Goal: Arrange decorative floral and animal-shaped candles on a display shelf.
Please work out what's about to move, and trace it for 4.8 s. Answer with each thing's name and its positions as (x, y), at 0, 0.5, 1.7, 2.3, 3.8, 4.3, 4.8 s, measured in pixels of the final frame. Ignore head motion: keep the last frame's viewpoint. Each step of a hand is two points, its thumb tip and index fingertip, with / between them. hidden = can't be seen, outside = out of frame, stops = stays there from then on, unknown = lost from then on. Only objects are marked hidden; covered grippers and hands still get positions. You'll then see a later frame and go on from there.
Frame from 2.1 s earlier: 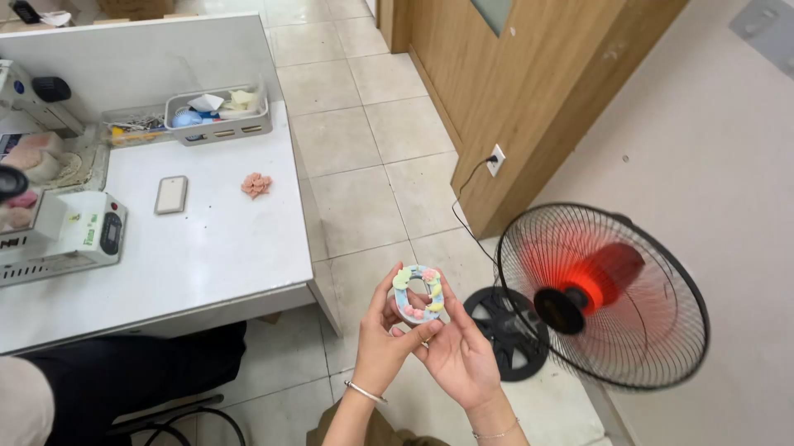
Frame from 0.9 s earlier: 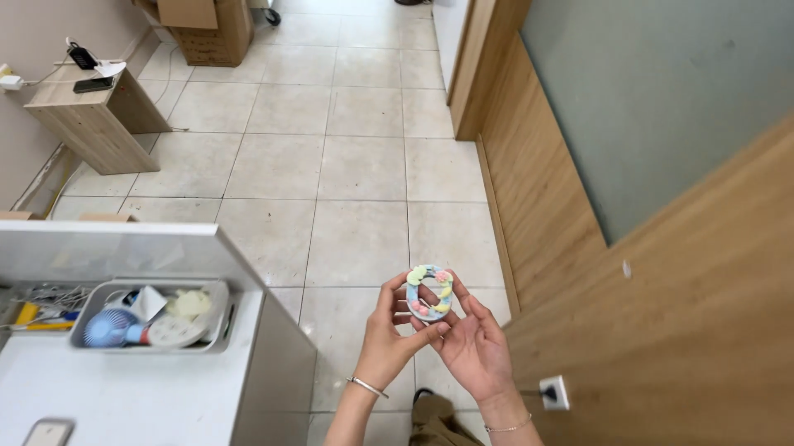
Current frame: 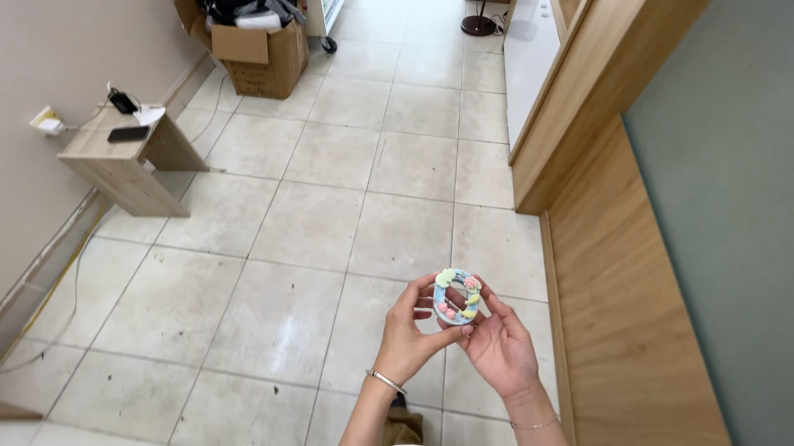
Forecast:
pastel ring-shaped floral candle: (457, 296) (447, 162) outside outside outside outside outside
left hand: (467, 331)/(440, 275) (456, 180)/(437, 156) outside outside outside outside outside
right hand: (496, 297)/(470, 277) (478, 162)/(453, 160) outside outside outside outside/(588, 3) (584, 2)/(587, 6)

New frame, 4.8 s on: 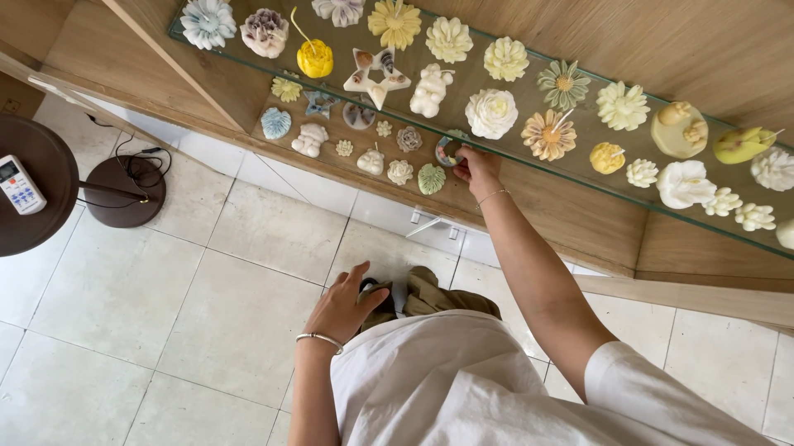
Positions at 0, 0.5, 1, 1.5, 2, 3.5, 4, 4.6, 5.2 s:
left hand: (386, 290)/(364, 263) (396, 288)/(373, 259) (399, 283)/(376, 256) (389, 292)/(367, 265) (387, 308)/(374, 277) outside outside outside outside
right hand: (457, 151)/(463, 146) (449, 152)/(452, 153) (447, 151)/(459, 149) (444, 149)/(444, 154) (487, 170)/(490, 173) outside outside outside outside

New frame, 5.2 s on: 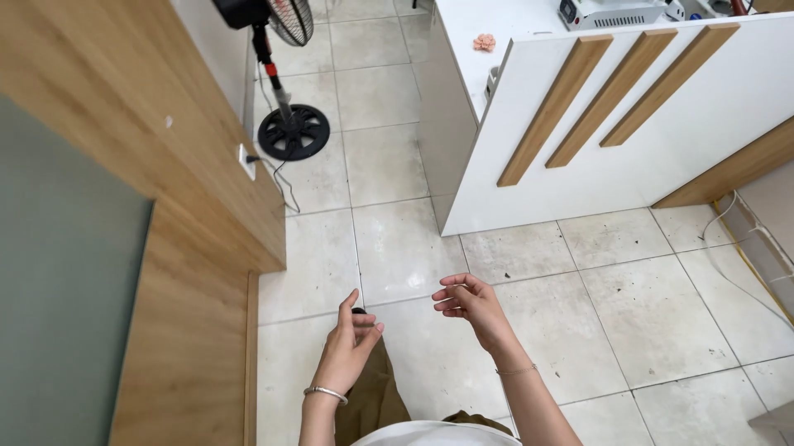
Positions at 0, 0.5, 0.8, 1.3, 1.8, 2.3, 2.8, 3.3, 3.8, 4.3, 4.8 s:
left hand: (379, 327)/(354, 293) (347, 152)/(339, 132) (352, 97)/(340, 81) (379, 3)/outside outside outside outside outside outside outside outside
right hand: (452, 287)/(443, 285) (410, 140)/(405, 141) (409, 86)/(404, 88) outside outside outside outside outside outside outside outside

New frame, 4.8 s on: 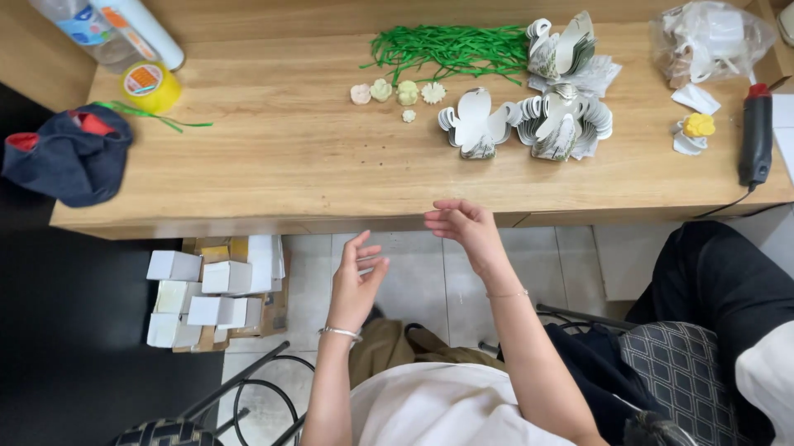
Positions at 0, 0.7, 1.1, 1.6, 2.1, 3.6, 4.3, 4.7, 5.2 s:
small white flower candle: (408, 115) (408, 115) (408, 115) (411, 119) (431, 81) (239, 356) outside outside outside
left hand: (386, 261)/(367, 234) (405, 145)/(393, 131) (413, 133)/(404, 113) (417, 130)/(403, 121) (439, 91)/(421, 88) (258, 360)/(211, 376) outside outside outside
right hand: (450, 208)/(437, 204) (437, 159)/(429, 158) (445, 159)/(437, 160) (442, 149)/(434, 150) (455, 99)/(439, 101) (252, 316)/(229, 328) outside outside outside

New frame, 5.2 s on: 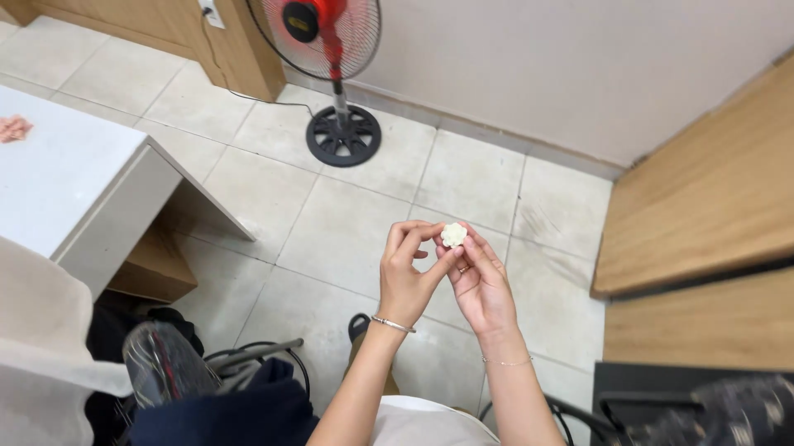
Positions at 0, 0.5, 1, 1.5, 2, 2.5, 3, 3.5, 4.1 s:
small white flower candle: (454, 234) (341, 108) (279, 12) outside outside outside outside outside outside
left hand: (458, 249)/(444, 226) (342, 114)/(326, 97) (284, 9)/outside outside outside outside outside outside outside
right hand: (471, 241)/(460, 225) (358, 113)/(351, 106) (294, 14)/(284, 15) outside outside outside outside outside outside

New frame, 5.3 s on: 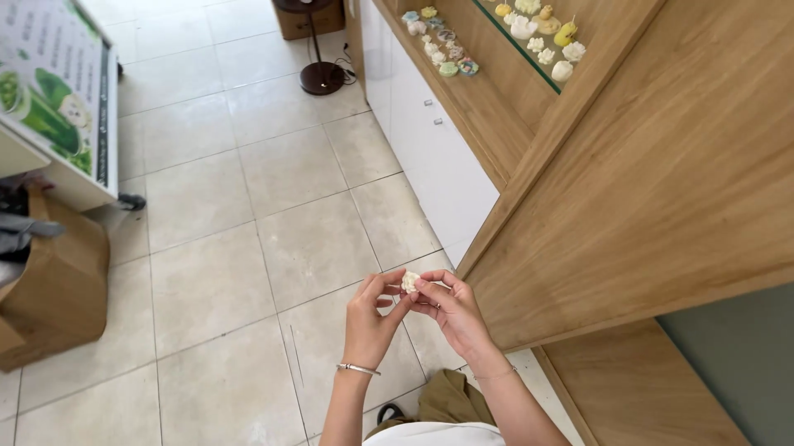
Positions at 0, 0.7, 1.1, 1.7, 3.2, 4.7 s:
small white flower candle: (411, 282) (378, 39) (419, 21) (445, 33) (460, 35) hidden
left hand: (416, 295)/(405, 271) (380, 106)/(374, 99) (407, 84)/(405, 74) (399, 37)/(404, 37) (441, 93)/(450, 99) outside
right hand: (423, 281)/(419, 279) (386, 104)/(384, 105) (432, 88)/(432, 89) (456, 85)/(460, 89) (468, 158)/(460, 156) outside

